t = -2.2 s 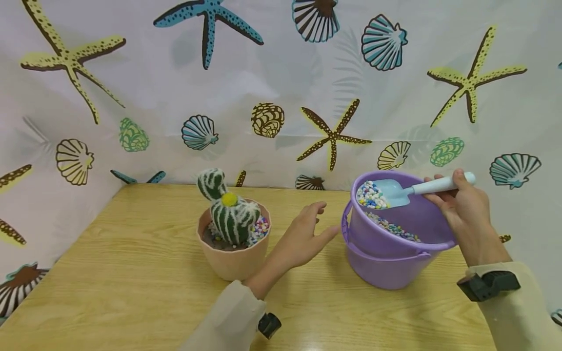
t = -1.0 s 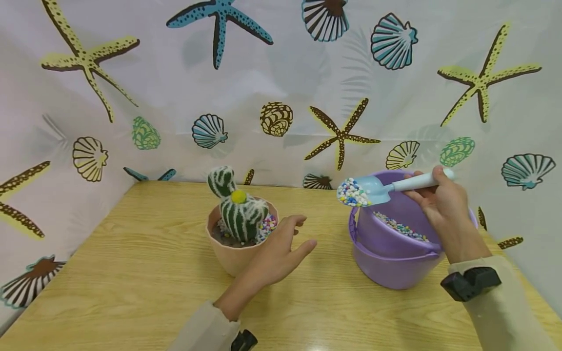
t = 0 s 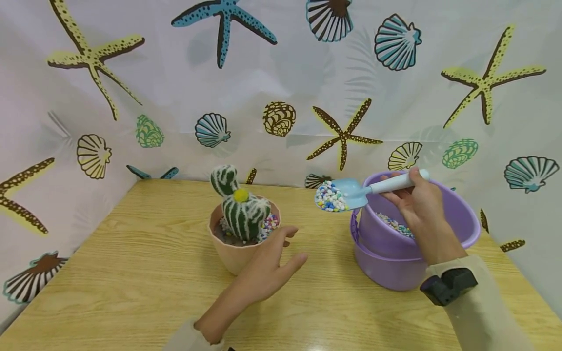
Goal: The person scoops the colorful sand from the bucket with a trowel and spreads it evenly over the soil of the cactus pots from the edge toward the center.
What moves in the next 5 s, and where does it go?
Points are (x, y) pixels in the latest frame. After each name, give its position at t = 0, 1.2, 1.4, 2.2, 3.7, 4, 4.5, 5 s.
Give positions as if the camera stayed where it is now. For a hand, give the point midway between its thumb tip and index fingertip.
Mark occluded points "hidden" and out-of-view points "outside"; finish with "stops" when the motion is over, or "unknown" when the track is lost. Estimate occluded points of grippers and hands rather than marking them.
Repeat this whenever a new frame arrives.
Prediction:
light blue trowel: (368, 190) (345, 192) (342, 193) (332, 193) (315, 200) stops
left hand: (286, 234) (245, 239) (239, 236) (216, 222) (220, 221) (220, 220) (223, 222) (222, 227)
right hand: (384, 167) (364, 168) (363, 169) (350, 167) (330, 174) (330, 175) (329, 175) (326, 176)

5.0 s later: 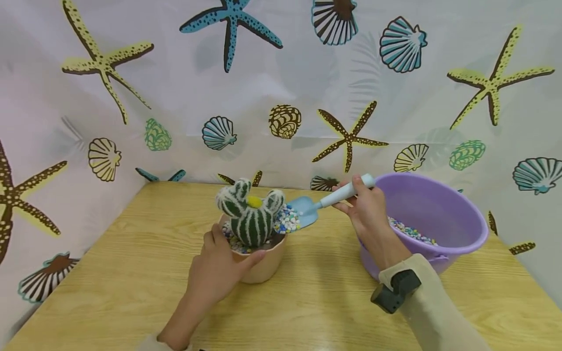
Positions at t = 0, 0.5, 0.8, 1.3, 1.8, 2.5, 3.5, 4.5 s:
light blue trowel: (320, 205) (318, 205) (318, 204) (316, 202) (316, 193) (313, 196) (327, 194) (358, 191)
left hand: (229, 229) (231, 226) (231, 228) (234, 228) (233, 230) (231, 229) (228, 231) (255, 247)
right hand: (331, 178) (330, 176) (327, 174) (321, 166) (320, 156) (314, 162) (334, 161) (366, 159)

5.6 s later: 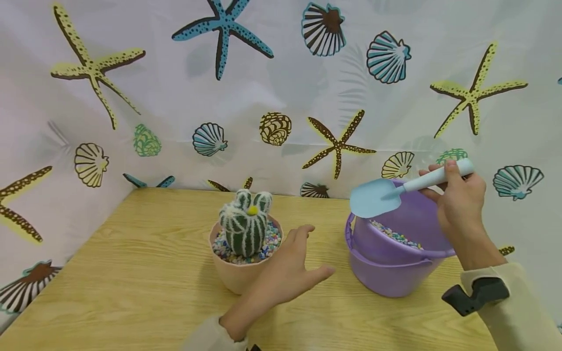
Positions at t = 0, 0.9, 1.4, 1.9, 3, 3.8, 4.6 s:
light blue trowel: (403, 188) (426, 204) (423, 209) (420, 211) (412, 209) (400, 213) (412, 212)
left hand: (304, 237) (332, 215) (346, 212) stops
right hand: (414, 162) (428, 172) (404, 176) (398, 180) (404, 179) (395, 179) (411, 180)

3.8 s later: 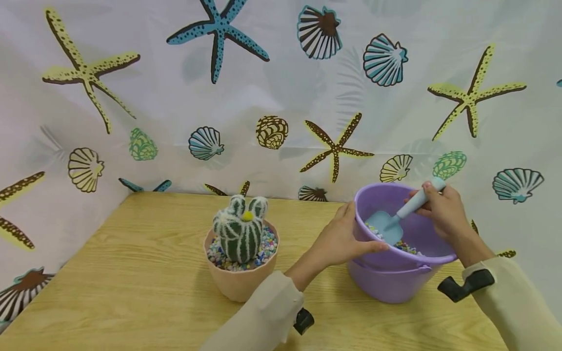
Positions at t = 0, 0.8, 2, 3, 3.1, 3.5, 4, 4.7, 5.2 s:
light blue trowel: (399, 216) (410, 215) (416, 210) (420, 201) (420, 201) (416, 202) (400, 205) (380, 213) (362, 215)
right hand: (393, 183) (409, 183) (418, 182) (436, 183) (435, 183) (436, 187) (422, 190) (404, 196) (384, 199)

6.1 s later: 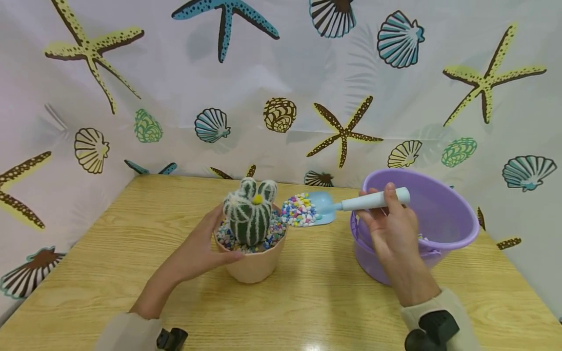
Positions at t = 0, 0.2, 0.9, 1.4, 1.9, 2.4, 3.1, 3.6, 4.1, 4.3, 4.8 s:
light blue trowel: (339, 206) (337, 205) (327, 209) (319, 212) (315, 211) (316, 211) (323, 200) (314, 203) (319, 204) (324, 199) (361, 185)
left hand: (225, 220) (225, 222) (228, 223) (229, 226) (232, 227) (238, 224) stops
right hand: (363, 185) (359, 184) (348, 184) (334, 184) (328, 181) (327, 177) (328, 166) (318, 170) (324, 169) (330, 164) (369, 152)

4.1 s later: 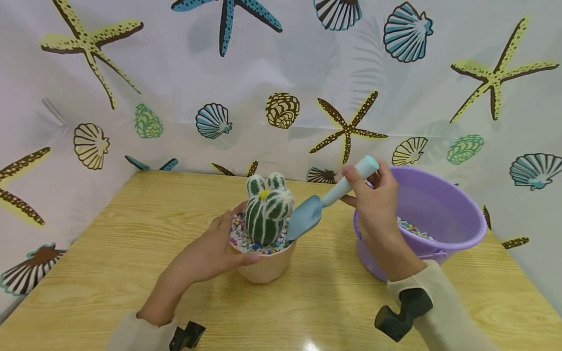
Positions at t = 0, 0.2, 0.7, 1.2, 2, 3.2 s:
light blue trowel: (322, 203) (328, 198) (366, 184) (408, 174) (429, 196) (427, 212)
right hand: (328, 167) (334, 162) (375, 149) (419, 141) (426, 163) (428, 193)

